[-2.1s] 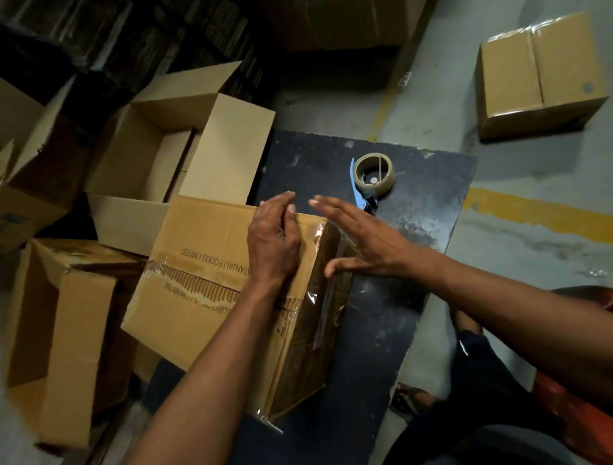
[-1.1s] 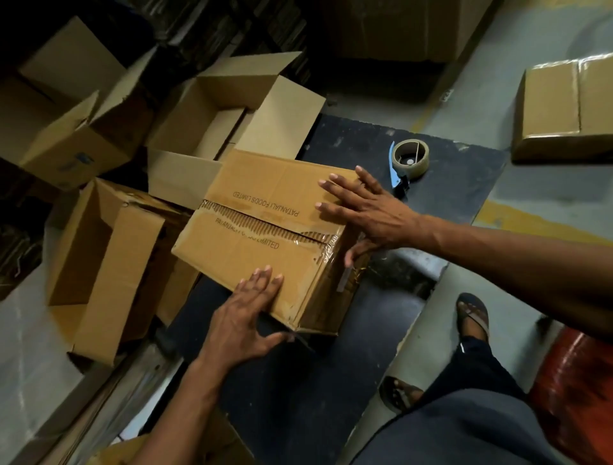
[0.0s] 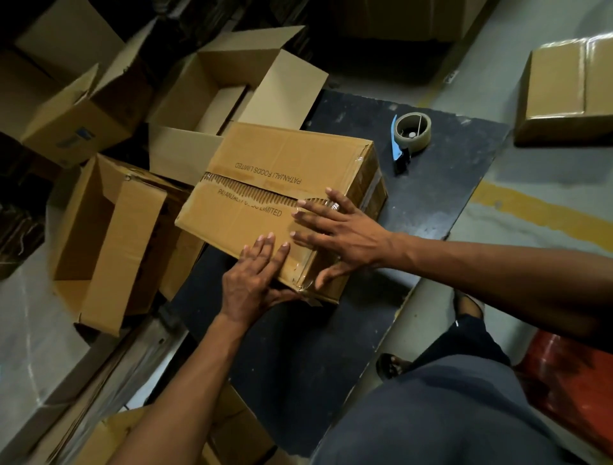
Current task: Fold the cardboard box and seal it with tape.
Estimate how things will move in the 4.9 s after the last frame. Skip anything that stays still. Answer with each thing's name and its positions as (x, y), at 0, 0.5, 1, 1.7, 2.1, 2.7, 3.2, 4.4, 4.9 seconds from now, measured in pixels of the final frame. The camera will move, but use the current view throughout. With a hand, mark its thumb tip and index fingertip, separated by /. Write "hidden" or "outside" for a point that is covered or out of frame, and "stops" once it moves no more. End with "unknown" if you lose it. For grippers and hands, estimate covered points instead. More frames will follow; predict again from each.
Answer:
brown cardboard box with Patanjali print: (278, 203) (280, 203) (281, 205) (281, 205) (274, 207) (278, 204) (292, 216) (257, 252) (245, 269)
left hand: (299, 287)/(282, 241) (301, 289)/(279, 241) (316, 284)/(283, 240) (309, 275)/(284, 246) (314, 262)/(295, 241) (316, 252)/(302, 239) (249, 249)/(224, 254) (316, 269)/(270, 226) (298, 251)/(248, 251)
right hand: (313, 273)/(296, 220) (324, 284)/(291, 235) (314, 286)/(300, 231) (315, 273)/(300, 223) (336, 212)/(320, 186) (332, 225)/(324, 197) (317, 160)/(322, 136) (315, 187)/(346, 180) (266, 202)/(273, 202)

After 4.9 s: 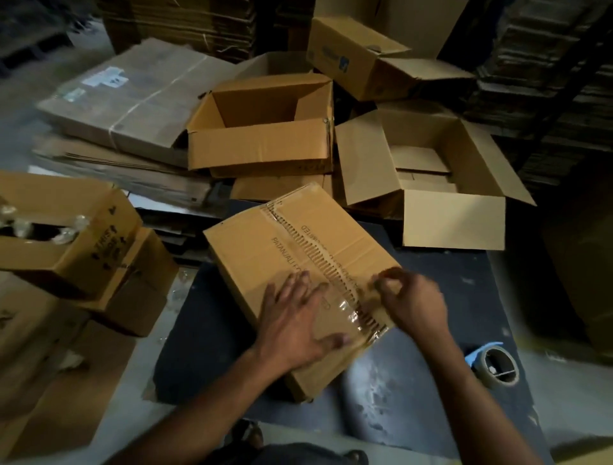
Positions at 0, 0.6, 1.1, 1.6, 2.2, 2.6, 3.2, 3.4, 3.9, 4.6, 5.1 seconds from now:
brown cardboard box with Patanjali print: (305, 278) (347, 278) (354, 279) stops
blue tape dispenser with tape roll: (493, 364) (493, 364) (487, 365) (493, 387) (464, 388) (381, 386) (382, 360) (375, 356) (367, 357) stops
left hand: (351, 334)/(324, 277) (390, 364)/(375, 290) (429, 349)/(388, 291) (456, 380)/(446, 395) (435, 373)/(425, 377) (314, 372)/(317, 367) (275, 363)/(271, 370) (273, 364)/(268, 370) (268, 366)/(264, 371) (293, 366)/(296, 375) (257, 352)/(260, 360)
right hand: (377, 278)/(379, 282) (438, 320)/(432, 324) (492, 363)/(479, 344) (507, 387)/(499, 368) (489, 414)/(461, 359) (393, 404)/(354, 357) (389, 373)/(350, 339) (384, 369)/(344, 335) (373, 364)/(336, 337) (368, 362)/(330, 342) (370, 364)/(335, 341)

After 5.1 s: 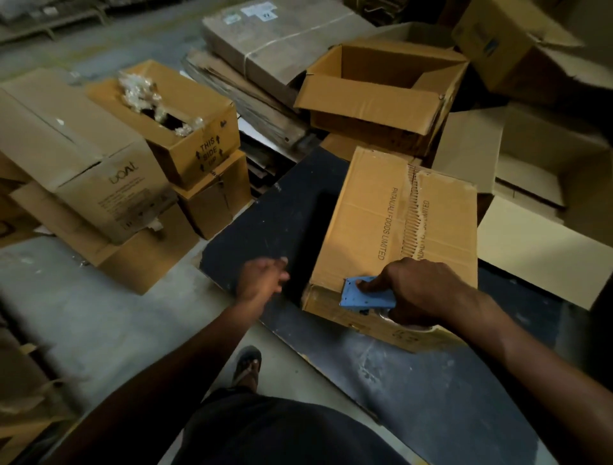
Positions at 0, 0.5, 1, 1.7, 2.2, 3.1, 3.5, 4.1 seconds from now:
brown cardboard box with Patanjali print: (395, 242) (402, 245) (398, 248) (394, 251) (400, 252) (437, 273) (434, 276) (451, 284)
blue tape dispenser with tape roll: (371, 295) (377, 302) (460, 333) (488, 348) (565, 373) (517, 381) (505, 378) (529, 447)
left hand: (286, 259)/(285, 269) (331, 289)/(340, 277) (329, 290)/(339, 276) (409, 351)/(425, 312) (411, 343)/(424, 309) (482, 388)/(516, 337) (470, 386)/(495, 338) (492, 393)/(477, 339)
right hand: (375, 304)/(353, 274) (395, 309)/(365, 280) (495, 346)/(442, 310) (512, 361)/(472, 326) (590, 391)/(536, 342) (510, 373)/(501, 354) (502, 369)/(498, 354) (524, 429)/(533, 434)

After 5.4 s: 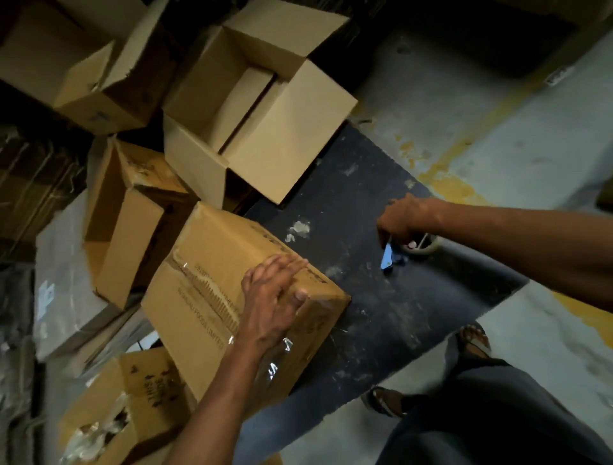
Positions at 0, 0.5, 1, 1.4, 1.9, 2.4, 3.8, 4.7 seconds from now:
brown cardboard box with Patanjali print: (241, 307) (194, 351) (193, 353) (195, 352) (188, 361) (187, 358) (194, 351) (213, 361)
left hand: (301, 284)/(306, 260) (169, 435)/(164, 430) (196, 429)/(205, 390) (209, 430)/(206, 381) (210, 424)/(197, 384) (203, 436)/(198, 384) (237, 403)/(194, 389) (244, 332)/(251, 318)
right hand: (397, 246)/(382, 245) (212, 399)/(202, 390) (198, 412)/(216, 387) (194, 404)/(205, 406) (189, 434)/(196, 428) (201, 442)/(211, 407) (212, 437)/(213, 408) (332, 333)/(332, 305)

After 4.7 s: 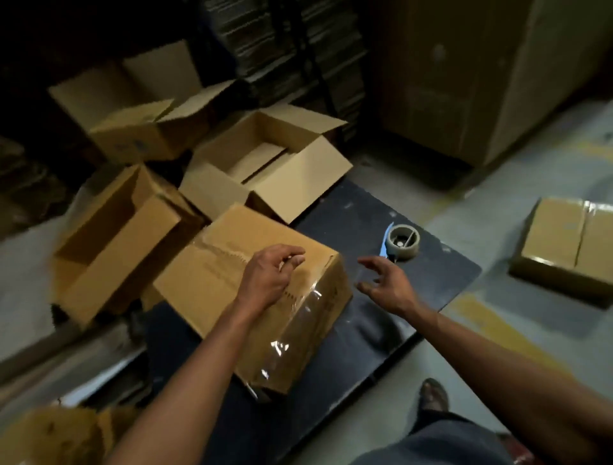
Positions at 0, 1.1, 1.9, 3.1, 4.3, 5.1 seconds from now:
brown cardboard box with Patanjali print: (257, 297) (263, 286) (264, 279) (268, 282) (257, 285) (246, 291)
left hand: (300, 256)/(303, 250) (323, 247)/(324, 240) (322, 246)/(325, 239) (322, 247)/(324, 239) (303, 257)/(303, 247) (236, 406)/(255, 333)
right hand: (355, 286)/(355, 263) (317, 344)/(330, 287) (335, 240)/(332, 238) (355, 274)/(351, 236) (314, 279)/(324, 227) (296, 325)/(286, 281)

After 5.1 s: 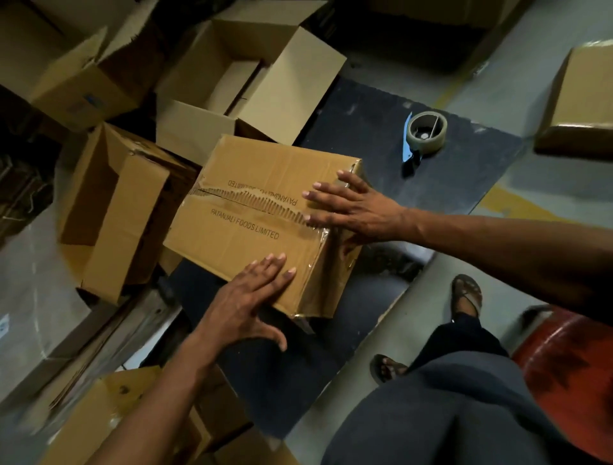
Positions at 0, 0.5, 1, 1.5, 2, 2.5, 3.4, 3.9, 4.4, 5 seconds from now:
left hand: (288, 339)/(288, 266) (294, 310)/(289, 266) (301, 314)/(288, 264) (307, 305)/(287, 259) (311, 293)/(288, 267) (297, 317)/(281, 276) (292, 307)/(285, 278) (288, 297)/(286, 277) (191, 244)/(168, 256) (201, 261)/(213, 268)
right hand: (329, 249)/(307, 204) (324, 284)/(303, 235) (330, 286)/(293, 253) (319, 311)/(300, 252) (308, 296)/(298, 251) (301, 307)/(302, 249) (302, 302)/(300, 254) (298, 302)/(301, 259) (266, 151)/(269, 140) (247, 167)/(254, 154)

